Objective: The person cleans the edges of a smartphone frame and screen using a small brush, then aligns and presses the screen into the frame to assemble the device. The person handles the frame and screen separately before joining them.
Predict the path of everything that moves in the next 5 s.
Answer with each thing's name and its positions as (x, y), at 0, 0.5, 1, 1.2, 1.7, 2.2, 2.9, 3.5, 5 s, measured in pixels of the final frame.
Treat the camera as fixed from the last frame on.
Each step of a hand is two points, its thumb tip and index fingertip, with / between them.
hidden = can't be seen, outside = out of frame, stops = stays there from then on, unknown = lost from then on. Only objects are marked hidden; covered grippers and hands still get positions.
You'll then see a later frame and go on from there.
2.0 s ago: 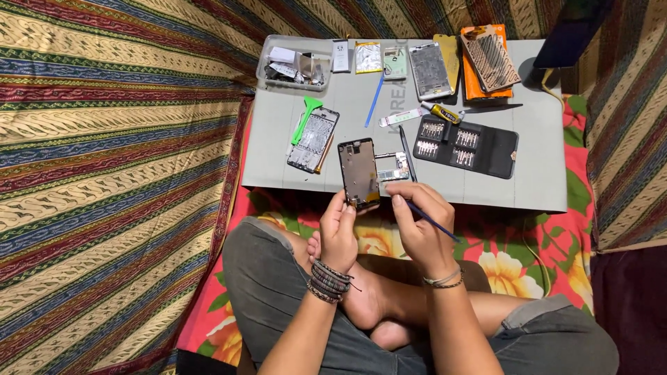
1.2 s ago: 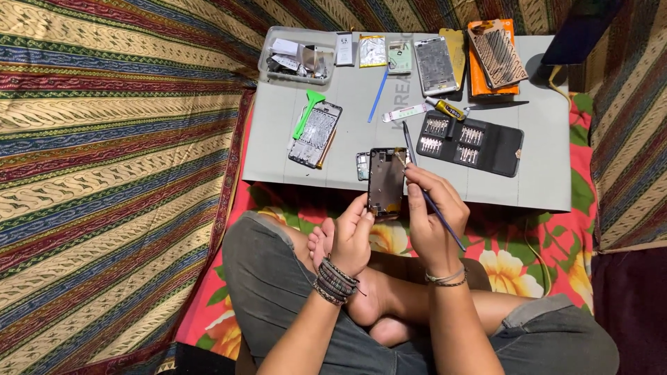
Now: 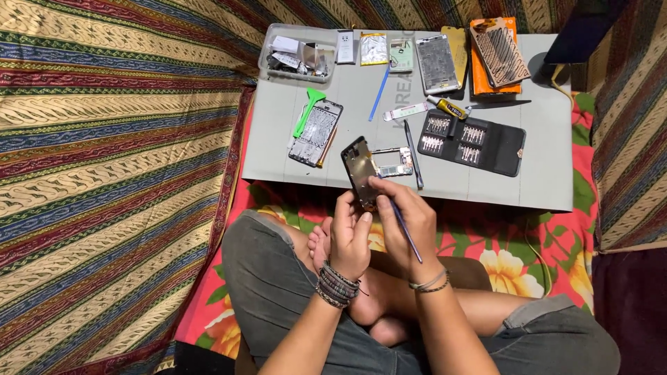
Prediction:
black smartphone screen with metal back: (361, 172) (354, 173) (357, 174) (362, 176) (369, 176) (360, 174) (365, 178) (352, 174) (384, 189)
thin blue-handled brush: (398, 217) (402, 219) (422, 212) (412, 209) (417, 203) (423, 211) (408, 206) (394, 227) (429, 203)
left hand: (367, 216)/(367, 191) (370, 212)/(347, 187) (366, 209)/(336, 185) (367, 210)/(344, 190) (373, 211)/(354, 192) (366, 208)/(345, 188) (370, 213)/(348, 193) (358, 209)/(333, 185) (382, 223)/(368, 206)
right hand: (383, 195)/(371, 182) (378, 198)/(367, 186) (405, 192)/(390, 172) (397, 191)/(384, 172) (403, 185)/(391, 168) (405, 189)/(394, 172) (394, 189)/(380, 179) (372, 216)/(361, 220) (412, 183)/(400, 175)

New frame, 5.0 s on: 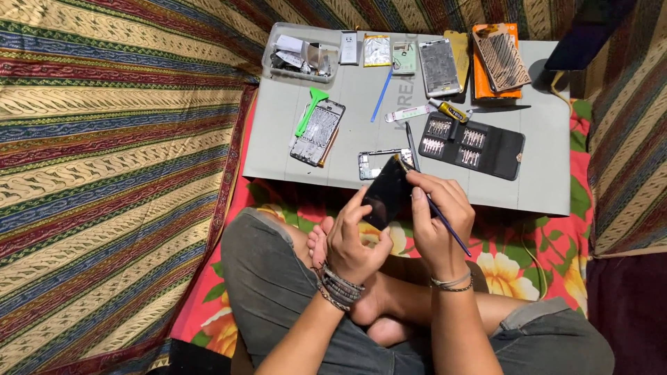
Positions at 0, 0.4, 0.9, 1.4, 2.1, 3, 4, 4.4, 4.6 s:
black smartphone screen with metal back: (388, 192) (354, 179) (378, 192) (372, 189) (364, 182) (344, 170) (368, 196) stops
thin blue-handled brush: (434, 206) (450, 203) (422, 210) (411, 226) (401, 234) (407, 234) (446, 218) (459, 211) (454, 208)
left hand: (385, 225)/(372, 207) (359, 213)/(330, 189) (345, 210)/(364, 196) (339, 208)/(358, 196) (331, 202)/(357, 194) (319, 198)/(338, 175) (335, 219)/(353, 197) stops
right hand: (417, 185)/(405, 178) (436, 184)/(422, 178) (402, 194)/(391, 180) (383, 210)/(372, 201) (372, 221)/(358, 215) (380, 222)/(369, 220) (420, 200)/(407, 200) (435, 190)/(421, 190) (431, 187)/(419, 187)

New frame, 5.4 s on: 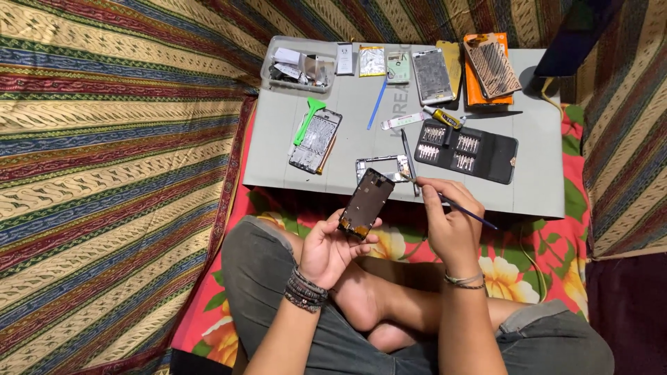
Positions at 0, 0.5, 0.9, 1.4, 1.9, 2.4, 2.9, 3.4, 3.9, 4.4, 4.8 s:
black smartphone screen with metal back: (366, 204) (366, 206) (366, 209) (367, 209) (361, 206) (358, 203) (358, 203) (359, 207) (359, 205) (361, 203) (339, 189)
thin blue-handled brush: (449, 201) (451, 208) (441, 211) (442, 214) (429, 217) (419, 218) (438, 214) (439, 211) (442, 211) (420, 214) (458, 204)
left hand: (334, 221)/(354, 207) (334, 223)/(355, 210) (336, 226)/(356, 211) (331, 222)/(352, 211) (325, 221)/(347, 208) (323, 220)/(343, 206) (322, 219)/(345, 205) (321, 220)/(348, 206) (323, 224)/(344, 208) (337, 227)/(353, 206) (329, 217)/(332, 198)
right hand: (427, 186)/(417, 183) (421, 190)/(409, 187) (410, 194)/(400, 193) (407, 196)/(398, 193) (403, 202)/(393, 199) (391, 210)/(382, 203) (410, 200)/(399, 192) (410, 195)/(402, 189) (409, 194)/(399, 190) (391, 208)/(381, 201) (431, 194)/(422, 185)

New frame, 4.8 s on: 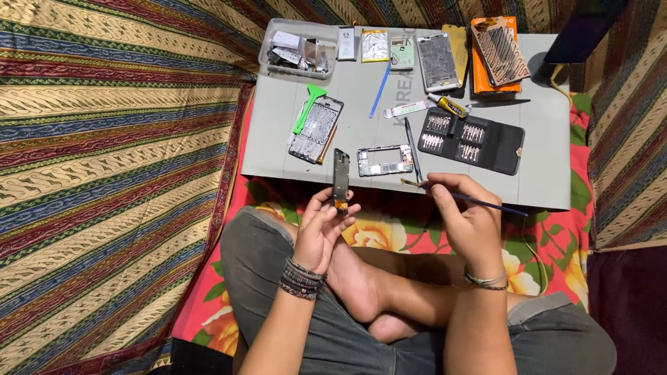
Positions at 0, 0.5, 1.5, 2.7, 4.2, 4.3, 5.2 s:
black smartphone screen with metal back: (341, 181) (340, 164) (341, 157) (342, 150) stops
thin blue-handled brush: (464, 198) (457, 197) (454, 197) (473, 181) (408, 168) (394, 163) (382, 136)
smartphone frame with circuit board: (385, 160) (385, 160) (385, 160) (385, 160) (304, 153) (304, 156) (305, 160)
left hand: (330, 210)/(333, 190) (325, 177)/(330, 173) (324, 175)/(326, 179) (364, 179)/(360, 173) (292, 153)/(311, 141) (289, 156)/(314, 144) (290, 158)/(320, 150)
right hand: (436, 187)/(427, 178) (429, 186)/(423, 179) (428, 186)/(420, 178) (462, 174)/(458, 156) (415, 154)/(409, 145) (393, 150)/(402, 133) (378, 145)/(390, 127)

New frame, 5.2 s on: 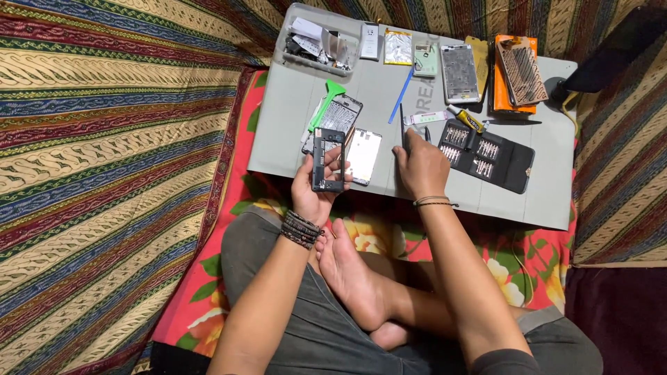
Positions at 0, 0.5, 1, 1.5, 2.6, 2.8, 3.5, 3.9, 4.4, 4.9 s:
black smartphone screen with metal back: (363, 156) (363, 156) (363, 156) (363, 156) (363, 156) (365, 158) (357, 164) (365, 160) (419, 182) (432, 186)
thin blue-handled brush: (402, 141) (415, 138) stops
smartphone frame with circuit board: (328, 160) (360, 159) (390, 172) (410, 172) (407, 175) (404, 175) (401, 176) (394, 180) (412, 190) (402, 190)
left hand: (306, 155)/(337, 149) (363, 181)/(351, 155) (375, 191)/(364, 164) (344, 175)/(336, 162) (347, 175)/(344, 174) (347, 178)/(344, 176) (344, 181)/(334, 168) (347, 186)/(343, 175) (401, 208)/(408, 203) (421, 232)/(426, 219)
right hand: (397, 150)/(410, 132) (361, 196)/(360, 176) (383, 200)/(385, 182) (412, 194)/(408, 177) (410, 196)/(405, 179) (409, 196)/(404, 180) (408, 195)/(402, 180) (398, 200)/(396, 186) (417, 203)/(405, 192) (430, 201)/(422, 188)

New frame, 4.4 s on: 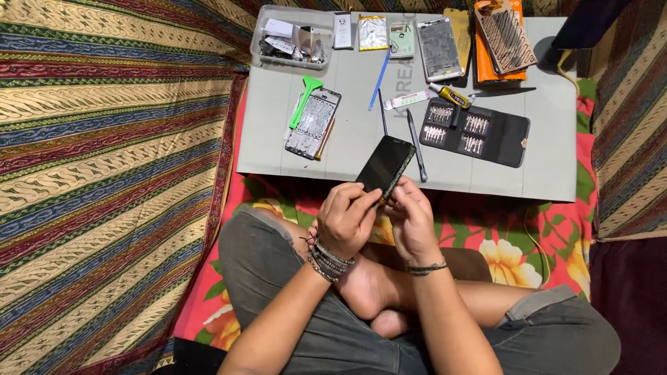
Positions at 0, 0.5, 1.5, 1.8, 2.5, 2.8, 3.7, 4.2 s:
black smartphone screen with metal back: (385, 169) (400, 172) (355, 180) (369, 183) (405, 178) (417, 178) (426, 176) (430, 170)
smartphone frame with circuit board: (394, 178) (382, 179) (352, 182) (364, 182) (340, 175) (354, 175) (379, 174) (380, 168)
left hand: (375, 196)/(380, 190) (394, 219)/(396, 205) (351, 198)/(347, 165) (376, 202)/(347, 165) (323, 180)/(339, 161) (350, 186)/(352, 174) (379, 207)/(361, 158) (388, 201)/(364, 151)
right hand: (400, 191)/(388, 181) (408, 187)/(400, 175) (350, 222)/(359, 179) (380, 211)/(375, 183) (414, 195)/(414, 167) (405, 199)/(424, 164) (412, 203)/(440, 161) (405, 198)/(424, 173)

